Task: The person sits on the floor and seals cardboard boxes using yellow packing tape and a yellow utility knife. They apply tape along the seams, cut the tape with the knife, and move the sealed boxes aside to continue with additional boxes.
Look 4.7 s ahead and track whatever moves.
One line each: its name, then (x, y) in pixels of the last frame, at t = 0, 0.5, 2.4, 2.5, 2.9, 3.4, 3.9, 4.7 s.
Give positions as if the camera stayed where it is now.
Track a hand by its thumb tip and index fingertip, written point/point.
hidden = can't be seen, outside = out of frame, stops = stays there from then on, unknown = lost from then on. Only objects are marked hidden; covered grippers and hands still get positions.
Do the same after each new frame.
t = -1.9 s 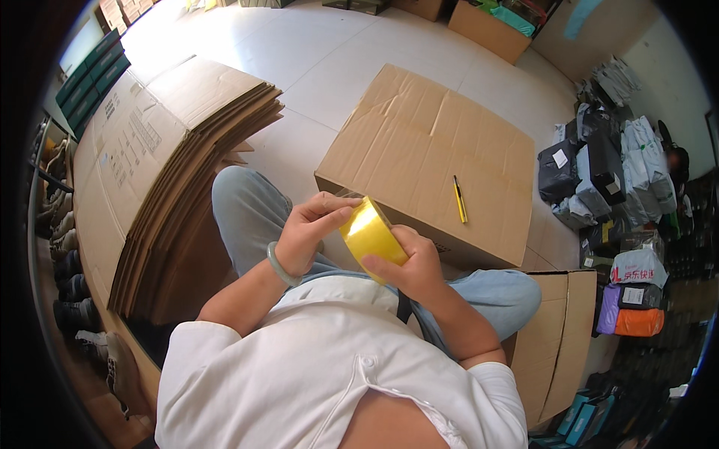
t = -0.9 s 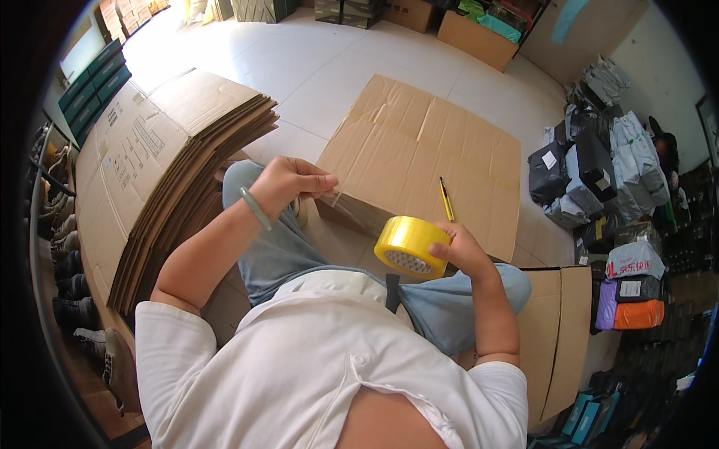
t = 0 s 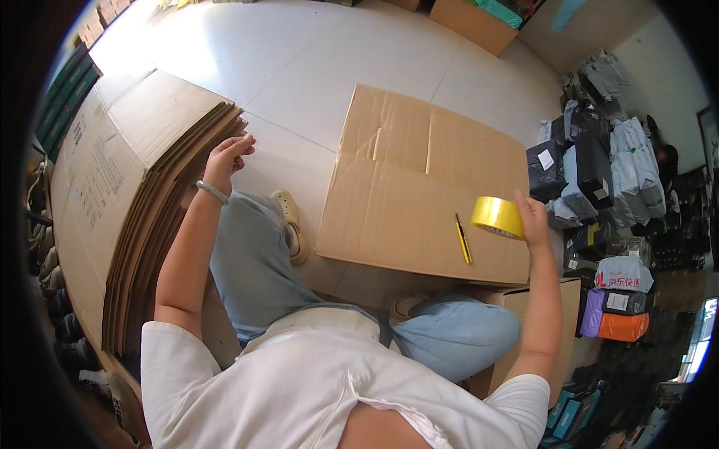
yellow packing tape roll: (498, 217) (475, 178) (456, 183) (455, 183) (454, 181) (452, 184) (455, 182) (469, 177)
left hand: (249, 136)/(252, 142) (270, 134)/(270, 139) (289, 147)/(286, 152) (289, 147)/(286, 152) (289, 148)/(286, 153) (291, 150)/(290, 155) (303, 160)/(303, 166) (317, 159)/(331, 176)
right hand: (515, 195)/(515, 214) (483, 156)/(493, 174) (451, 160)/(463, 177) (451, 160)/(463, 177) (449, 160)/(462, 175) (446, 161)/(459, 177) (437, 161)/(453, 168) (327, 200)/(342, 164)

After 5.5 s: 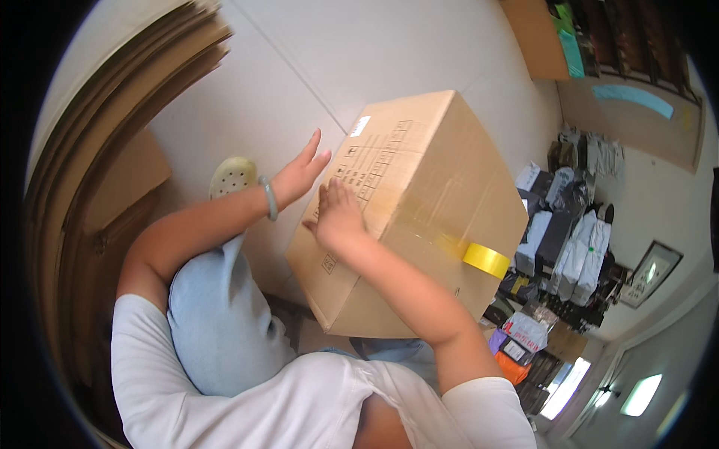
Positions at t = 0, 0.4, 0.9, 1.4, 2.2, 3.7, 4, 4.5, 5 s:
yellow packing tape roll: (486, 259) (486, 259) (486, 259) (486, 259) (439, 156) (423, 280) (432, 296) (406, 346) (395, 361)
large brown cardboard box: (413, 216) (413, 216) (420, 217) (411, 186) (390, 187) (439, 226) (439, 238) stops
left hand: (331, 154)/(319, 135) (406, 236)/(417, 192) (432, 236)/(442, 209) (431, 203)/(435, 178) (325, 248)/(277, 224) (329, 311)/(362, 283) (334, 308)/(367, 281) stops
right hand: (307, 220)/(329, 188) (479, 299)/(490, 299) (479, 295)/(474, 302) (452, 300)/(445, 311) (433, 194)/(478, 174) (437, 279)/(423, 271) (438, 307)/(419, 295) (424, 343)/(406, 335) (396, 362)/(382, 354)

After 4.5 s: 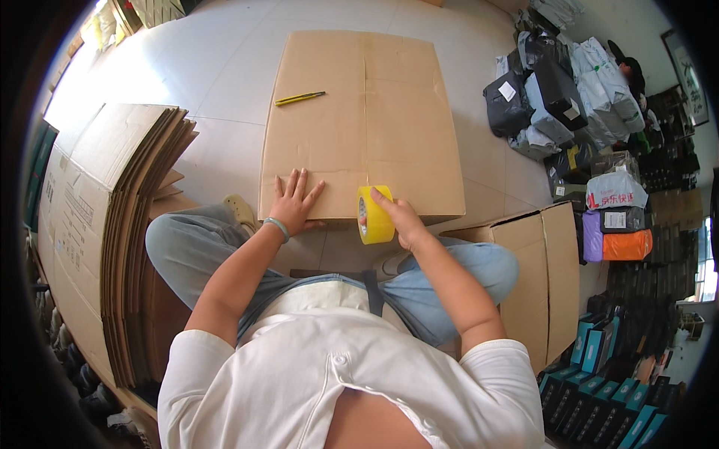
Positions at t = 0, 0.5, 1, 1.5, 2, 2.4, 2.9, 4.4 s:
yellow packing tape roll: (375, 214) (372, 235) (373, 240) (365, 259) (368, 259) (368, 260) (369, 260) (355, 266)
right hand: (374, 193)/(368, 203) (368, 231)/(363, 236) (370, 233)/(364, 240) (367, 234)/(360, 246) (367, 248)/(360, 256) (367, 248)/(360, 256) (367, 248)/(361, 256) (350, 256)/(349, 269)

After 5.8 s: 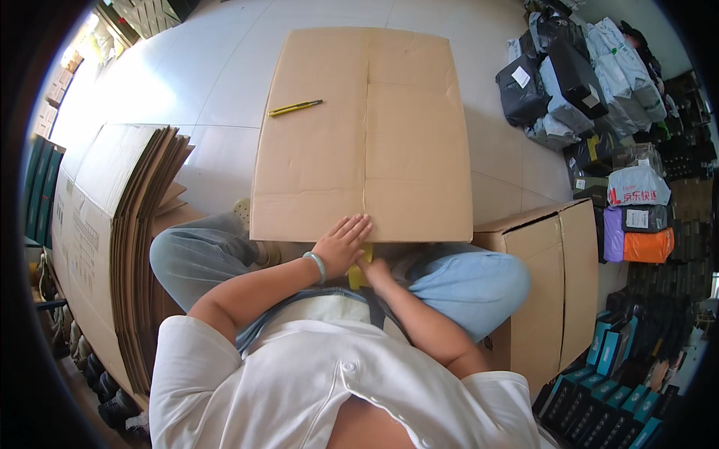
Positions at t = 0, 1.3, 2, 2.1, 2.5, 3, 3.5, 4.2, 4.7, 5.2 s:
yellow packing tape roll: (359, 269) (337, 248) (344, 233) (343, 232) (345, 233) (345, 231) (341, 233) (345, 242) stops
left hand: (362, 248)/(370, 220) (346, 240)/(340, 245) (347, 233)/(348, 235) (347, 232)/(348, 234) (348, 231)/(349, 233) (348, 236)/(342, 236) (349, 228)/(338, 225) (352, 225)/(354, 220) stops
right hand: (354, 254)/(354, 264) (351, 205)/(338, 198) (356, 218)/(345, 210) (354, 219)/(344, 211) (352, 217)/(340, 208) (355, 220)/(343, 209) (354, 223)/(343, 211) (326, 175)/(316, 177) (288, 89)/(304, 72) (320, 119)/(327, 106)

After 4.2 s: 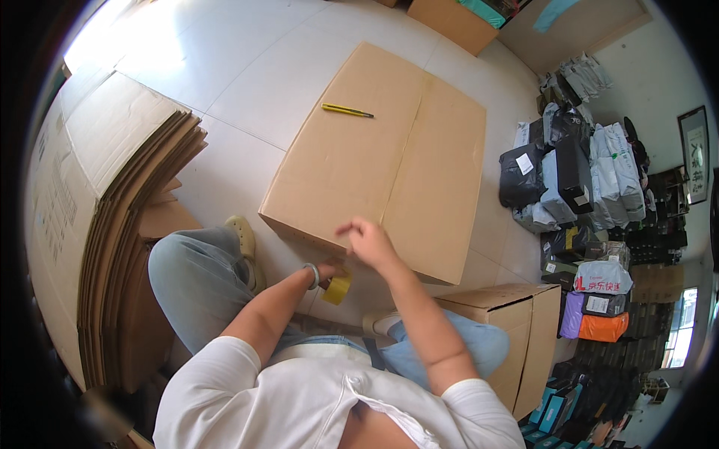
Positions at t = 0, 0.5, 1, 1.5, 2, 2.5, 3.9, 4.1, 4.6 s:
yellow packing tape roll: (336, 288) (338, 291) (337, 289) (329, 288) (321, 293) (321, 292) (294, 279) (285, 264) (258, 208)
yellow utility knife: (348, 111) (348, 111) (351, 150) (377, 281) (351, 282) (359, 284) (358, 241) (376, 224) (366, 301)
left hand: (348, 275)/(347, 268) (348, 277)/(351, 269) (350, 276)/(352, 270) (340, 269)/(341, 269) (330, 271)/(331, 272) (331, 273)/(330, 274) (303, 259)/(303, 258) (288, 242)/(291, 240) (254, 172)/(262, 167)
right hand: (352, 230)/(340, 228) (330, 123)/(348, 110) (352, 166)/(364, 156) (374, 294)/(373, 292) (354, 286)/(358, 287) (364, 289)/(365, 290) (353, 247)/(359, 244) (377, 235)/(377, 220) (377, 301)/(371, 286)

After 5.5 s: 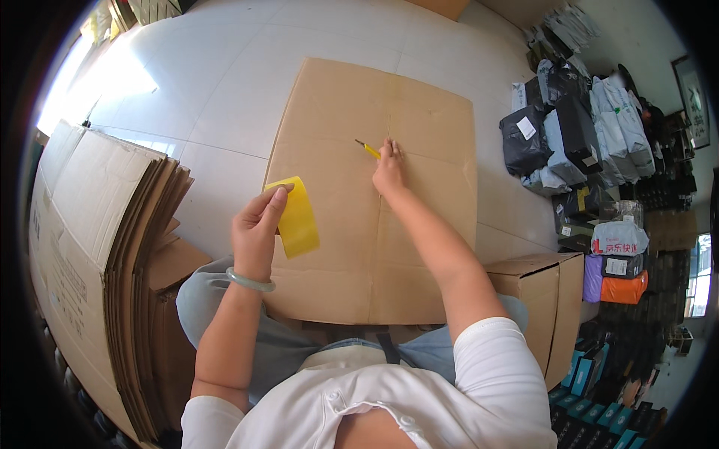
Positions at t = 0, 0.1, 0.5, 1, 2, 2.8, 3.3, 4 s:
yellow packing tape roll: (294, 217) (296, 217) (299, 217) (305, 220) (363, 360) (376, 381) (382, 380) (240, 372)
yellow utility knife: (372, 152) (372, 141) (370, 167) (375, 133) (414, 349) (426, 369) (435, 364) (433, 334)
left hand: (281, 191)/(290, 188) (283, 193)/(292, 190) (287, 192)/(297, 189) (293, 193)/(302, 190) (367, 335)/(375, 321) (378, 369)/(386, 352) (386, 367)/(393, 350) (209, 385)/(175, 330)
right hand: (379, 160)/(385, 142) (381, 151)/(385, 136) (380, 177)/(384, 159) (380, 147)/(386, 136) (391, 343)/(401, 334) (398, 368)/(411, 357) (406, 364)/(415, 358) (451, 324)/(421, 340)

